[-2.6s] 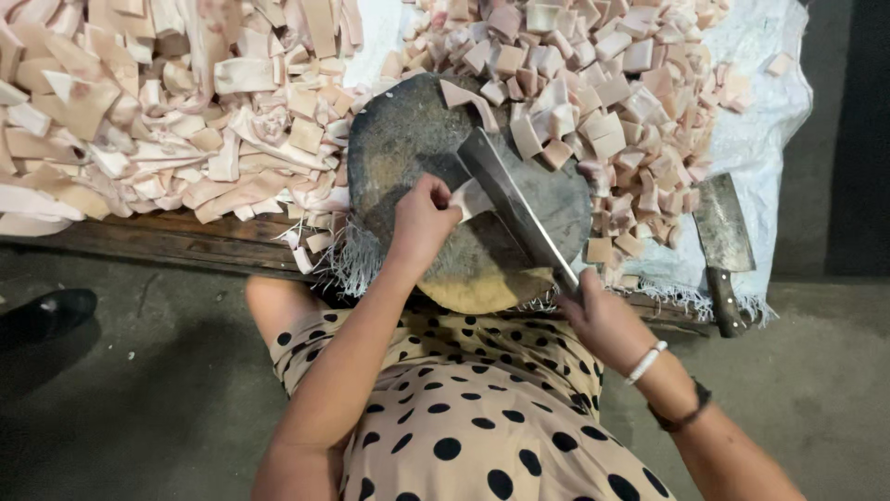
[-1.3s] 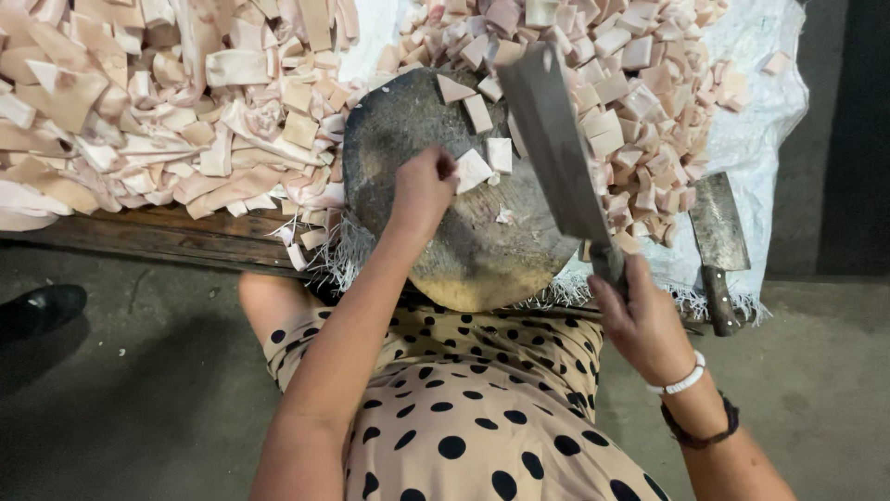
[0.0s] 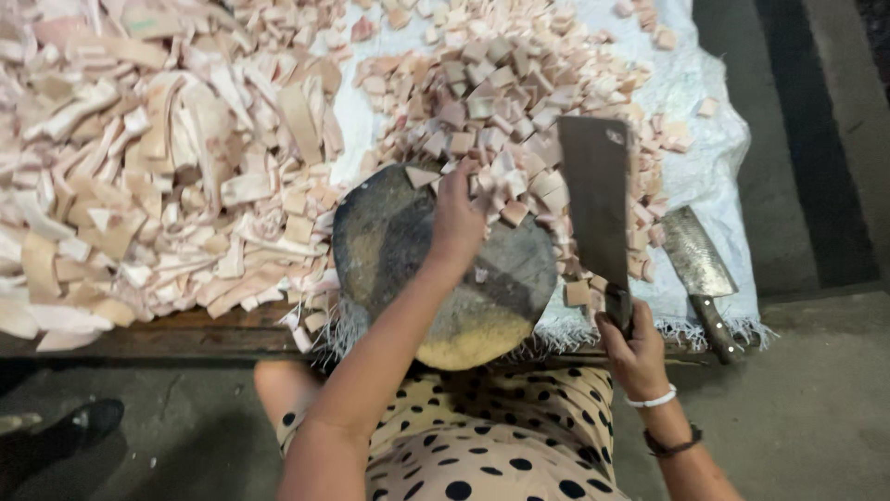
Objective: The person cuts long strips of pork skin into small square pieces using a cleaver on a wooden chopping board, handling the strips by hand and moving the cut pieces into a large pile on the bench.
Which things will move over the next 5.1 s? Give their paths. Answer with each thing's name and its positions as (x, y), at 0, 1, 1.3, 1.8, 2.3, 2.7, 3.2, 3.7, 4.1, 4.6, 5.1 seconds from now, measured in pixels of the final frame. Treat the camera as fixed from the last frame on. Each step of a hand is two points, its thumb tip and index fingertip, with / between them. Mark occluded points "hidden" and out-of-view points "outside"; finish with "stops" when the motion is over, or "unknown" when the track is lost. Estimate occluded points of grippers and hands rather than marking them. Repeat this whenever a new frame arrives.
steel cleaver with a hole in the blade: (598, 212) (740, 228) (752, 232) (760, 231) (765, 231) (756, 229) (761, 222) (770, 216) (755, 216) (700, 229) (584, 219)
heap of diced pork skin: (521, 118) (575, 81) (592, 85) (582, 99) (600, 92) (595, 82) (617, 72) (607, 76) (587, 85) (450, 194) (450, 194)
left hand: (491, 189)/(479, 177) (511, 95)/(532, 71) (511, 66)/(517, 34) (582, 247)/(609, 235) (539, 140)/(555, 135) (511, 73)/(522, 57) (498, 196)/(482, 140) (462, 94)/(515, 85) (496, 78)/(518, 55) (230, 197)/(222, 203) (260, 278)/(248, 263)
right hand: (601, 324)/(610, 312) (659, 298)/(667, 297) (664, 297)/(672, 297) (665, 298)/(672, 300) (668, 300)/(677, 300) (663, 299)/(673, 299) (667, 295)/(677, 295) (673, 288)/(683, 287) (661, 291)/(675, 290) (659, 277)/(680, 272) (606, 330)/(606, 320)

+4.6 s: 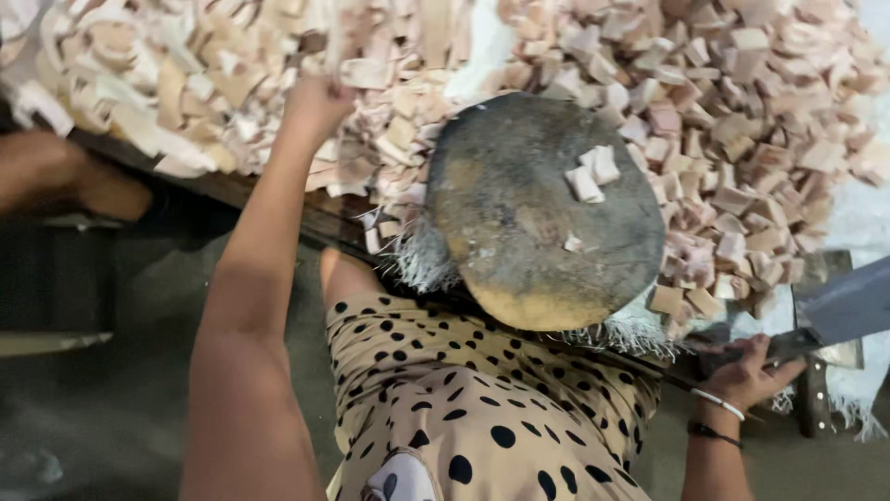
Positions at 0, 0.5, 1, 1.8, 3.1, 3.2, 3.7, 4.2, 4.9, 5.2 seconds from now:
steel cleaver with a hole in the blade: (848, 306) (723, 248) (560, 235) (617, 256) (529, 248) (529, 243) (539, 230) (528, 261) (575, 263) (633, 262)
pork skin strip with a red patch: hidden hidden hidden (396, 104) (487, 239) (484, 232) (497, 238) (489, 236) (422, 169) (461, 99)
left hand: (350, 96)/(342, 99) (351, 184)/(345, 166) (345, 169)/(342, 161) (395, 62)/(405, 63) (501, 282)/(492, 271) (484, 274)/(477, 257) (509, 295)/(496, 283) (484, 277)/(477, 259) (427, 168)/(419, 162) (512, 169)/(494, 127)
right hand: (766, 338)/(794, 342) (692, 376)/(695, 366) (587, 346)/(593, 345) (638, 371)/(638, 370) (557, 363)/(578, 347) (559, 362)/(580, 345) (568, 365)/(590, 342) (560, 376)/(584, 371) (605, 396)/(620, 386) (627, 387)/(639, 379)

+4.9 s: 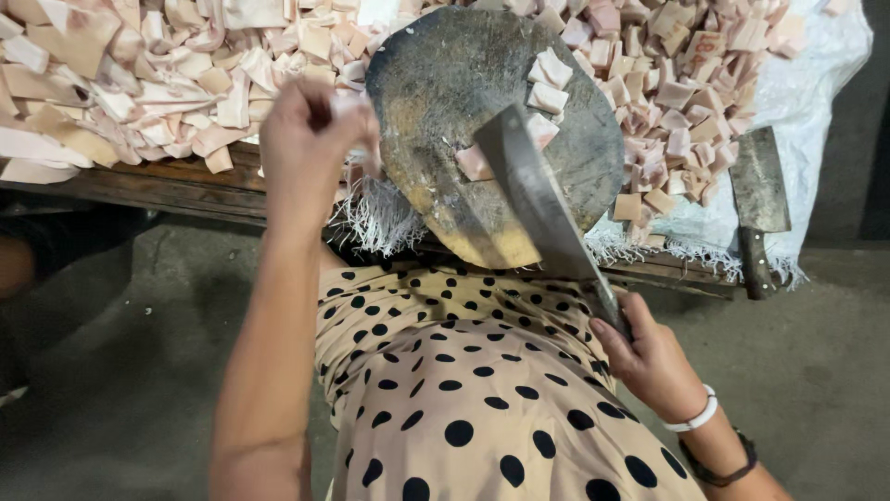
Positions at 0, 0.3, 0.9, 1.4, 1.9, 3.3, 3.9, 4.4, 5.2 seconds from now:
steel cleaver with a hole in the blade: (538, 202) (595, 189) (570, 228) (594, 184) (574, 83) (555, 158) (626, 95) (573, 137) (628, 106)
pork skin strip with a red patch: (359, 128) (382, 35) (399, 63) stops
pink and white fatty pork strip: (503, 150) (503, 150) (509, 112) (481, 131) (484, 129) (481, 156) (499, 142) (486, 152) (501, 135)
left hand: (362, 127)/(350, 122) (454, 113)/(424, 66) (490, 110)/(485, 104) (438, 164)/(448, 149) (443, 148)/(453, 142) (455, 191)/(458, 180) (471, 175)/(477, 160) (473, 178)/(477, 165) (489, 126)/(482, 116)
right hand: (595, 327)/(605, 314) (612, 313)/(620, 302) (618, 343)/(614, 334) (617, 311)/(622, 302) (594, 252)/(616, 237) (596, 293)/(618, 279) (628, 276)/(645, 261) (602, 277)/(623, 265) (640, 255)/(660, 253)

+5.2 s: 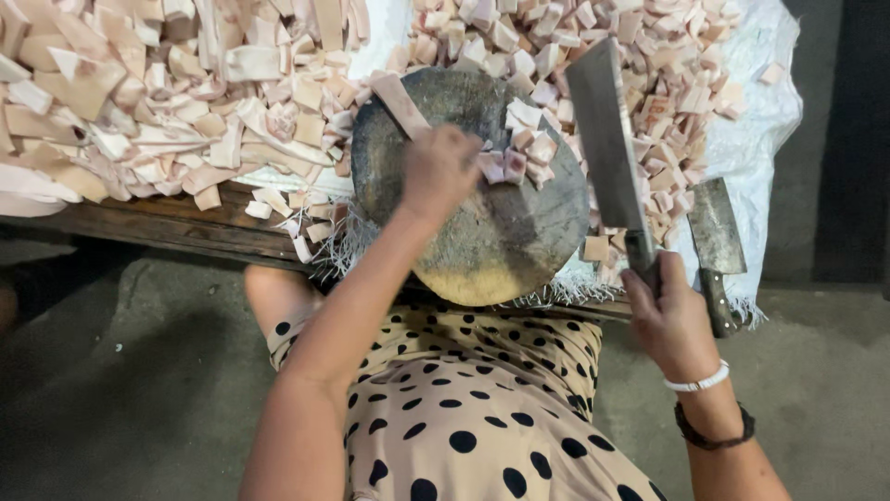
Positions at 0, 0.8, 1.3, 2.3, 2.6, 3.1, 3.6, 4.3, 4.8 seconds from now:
steel cleaver with a hole in the blade: (609, 142) (574, 180) (638, 122) (535, 221) (526, 209) (548, 239) (627, 175) (592, 128) (559, 202)
pork skin strip with a red patch: (400, 107) (463, 123) (490, 188) (454, 194) (486, 211) (398, 168) (390, 123) stops
left hand: (481, 157)/(475, 147) (462, 112)/(466, 102) (451, 199)/(447, 190) (427, 211)/(430, 200) (473, 233)/(460, 230) (390, 166)/(378, 162) (498, 185)/(540, 176) (475, 170)/(457, 141) (504, 187)/(501, 172)
right hand: (623, 279)/(641, 277) (599, 285)/(603, 283) (629, 291)/(645, 280) (577, 333)/(599, 324) (571, 316)/(594, 308) (596, 341)/(617, 330) (622, 319)/(632, 304) (592, 297)/(612, 279) (605, 306)/(623, 308)

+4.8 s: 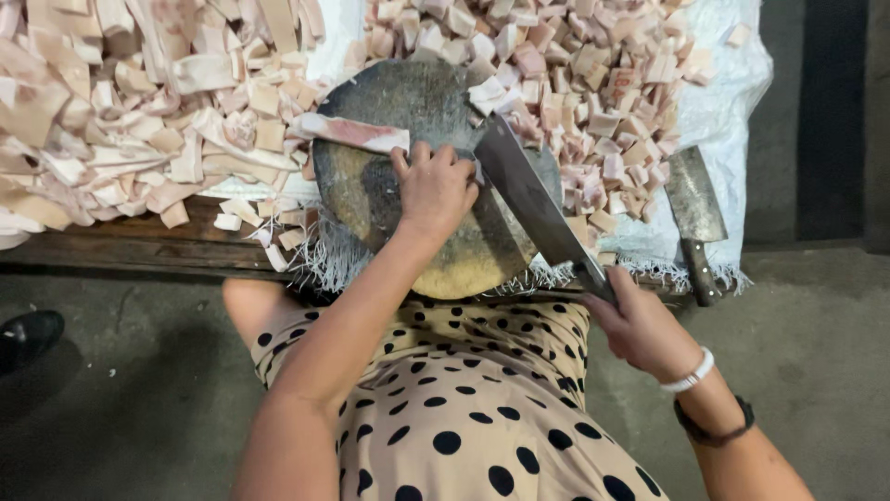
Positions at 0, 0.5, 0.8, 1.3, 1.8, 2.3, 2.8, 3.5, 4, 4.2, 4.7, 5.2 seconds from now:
steel cleaver with a hole in the blade: (530, 198) (529, 185) (517, 198) (546, 140) (542, 175) (513, 193) (523, 126) (498, 194) (534, 210) (531, 173) (511, 201) (486, 211)
pork skin strip with a red patch: (352, 134) (352, 134) (352, 134) (336, 129) (435, 160) (451, 182) (446, 180) (444, 179) (443, 187) (442, 187) (446, 193) (448, 196)
left hand: (475, 186)/(470, 171) (472, 189)/(467, 182) (475, 184)/(470, 169) (427, 167)/(429, 137) (415, 176)/(408, 160) (433, 207)/(425, 183) (424, 213)/(415, 187) (418, 213)/(412, 190) (414, 215)/(410, 197) (417, 214)/(412, 195) (433, 206)/(416, 186) (429, 211)/(406, 195)
right hand: (584, 299)/(602, 299) (567, 300)/(586, 298) (555, 302)/(579, 296) (582, 261)/(597, 255) (582, 278)/(596, 273) (566, 280)/(587, 267) (576, 278)/(597, 250) (552, 282)/(571, 262) (573, 309)/(578, 306) (565, 285)/(582, 277) (563, 296)/(579, 277) (550, 308)/(570, 295)

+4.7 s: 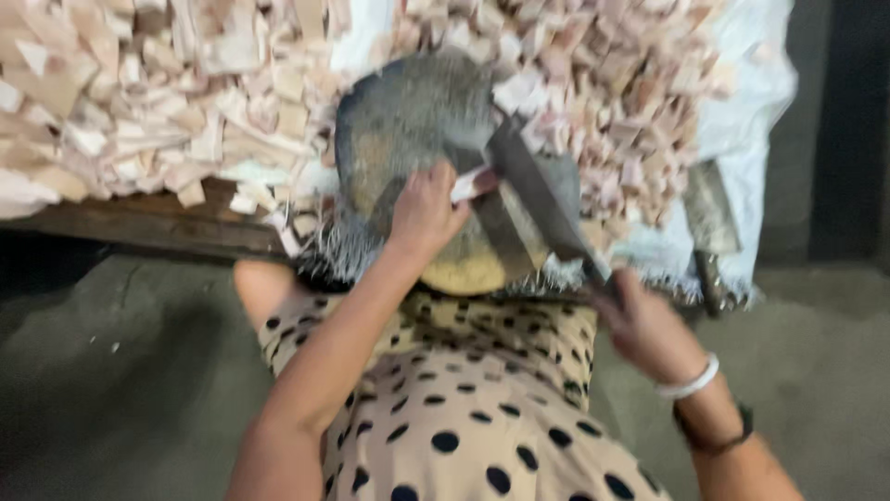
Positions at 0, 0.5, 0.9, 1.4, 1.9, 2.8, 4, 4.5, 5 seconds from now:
steel cleaver with a hole in the blade: (538, 195) (512, 204) (571, 159) (499, 194) (568, 176) (582, 176) (593, 130) (539, 173) (529, 204)
small square of pork skin: hidden hidden (441, 152) (461, 135) (481, 117) stops
pale white pork skin strip: hidden hidden hidden hidden (232, 77) (154, 53) (485, 180) (471, 192) (453, 204)
left hand: (458, 196)/(443, 175) (455, 201)/(432, 184) (443, 158)/(437, 148) (242, 144)/(211, 132) (227, 87)/(206, 102) (157, 57)/(139, 45) (437, 220)/(443, 193) (436, 229)/(436, 212) (423, 242)/(417, 226)
right hand: (587, 292)/(603, 274) (572, 304)/(593, 291) (606, 267)/(623, 251) (559, 289)/(576, 277) (592, 276)/(601, 281) (603, 282)/(618, 288) (623, 272)/(646, 253) (592, 290)/(608, 273) (583, 313)/(606, 304)

